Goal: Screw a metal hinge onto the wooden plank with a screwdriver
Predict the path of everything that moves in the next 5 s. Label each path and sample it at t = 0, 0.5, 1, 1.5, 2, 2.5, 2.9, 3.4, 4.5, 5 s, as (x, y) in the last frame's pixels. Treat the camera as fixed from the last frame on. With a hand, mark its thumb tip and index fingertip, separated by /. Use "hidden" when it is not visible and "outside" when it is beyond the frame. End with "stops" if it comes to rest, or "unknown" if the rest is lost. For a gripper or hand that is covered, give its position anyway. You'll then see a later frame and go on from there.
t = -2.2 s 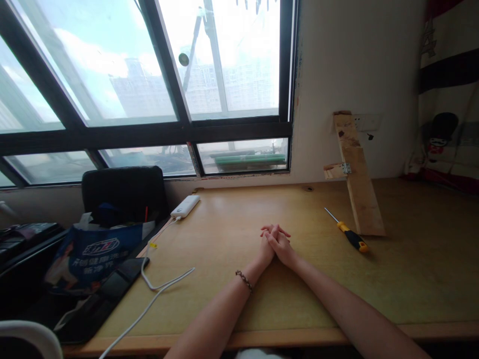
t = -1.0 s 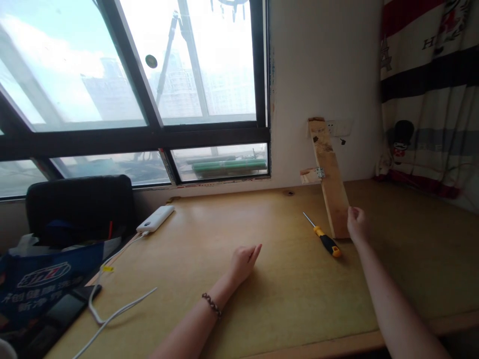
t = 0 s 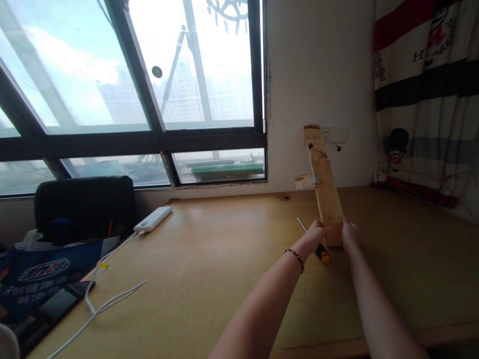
wooden plank with metal hinge: (324, 185) (319, 182) (271, 224) (251, 237) (246, 238) (247, 237) stops
yellow and black screwdriver: (317, 246) (317, 246) (317, 246) (317, 246) (317, 246) (317, 246) (317, 246) (310, 238) (279, 197) (268, 199)
left hand: (332, 232)/(331, 224) (326, 227)/(319, 216) (273, 282)/(276, 261) (250, 279)/(254, 266) (245, 274)/(249, 264) (246, 272)/(249, 261) (246, 274)/(247, 252) unknown

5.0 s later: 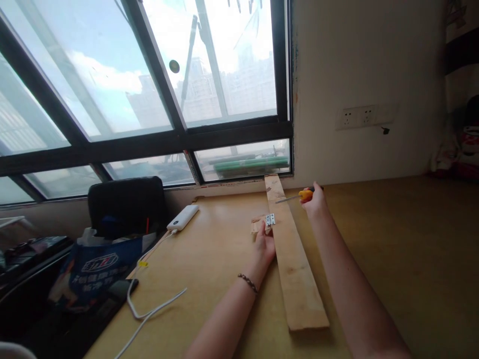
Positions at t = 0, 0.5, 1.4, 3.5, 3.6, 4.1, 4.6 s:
yellow and black screwdriver: (302, 195) (295, 194) (280, 192) (272, 193) stops

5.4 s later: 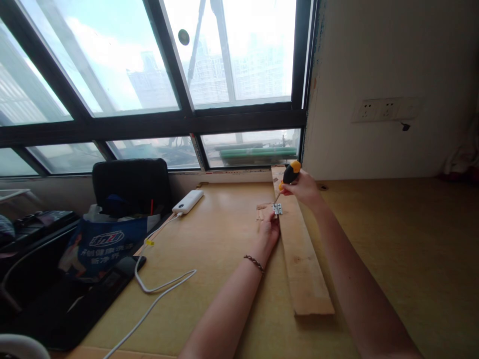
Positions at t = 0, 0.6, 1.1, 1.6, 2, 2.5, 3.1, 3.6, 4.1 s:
right hand: (280, 184)/(287, 177) (287, 177)/(296, 174) (283, 180)/(291, 175) (277, 182)/(285, 175) (277, 183)/(285, 175) (278, 182)/(286, 173) (277, 182)/(285, 174) (280, 189)/(285, 180) (278, 185)/(285, 178)

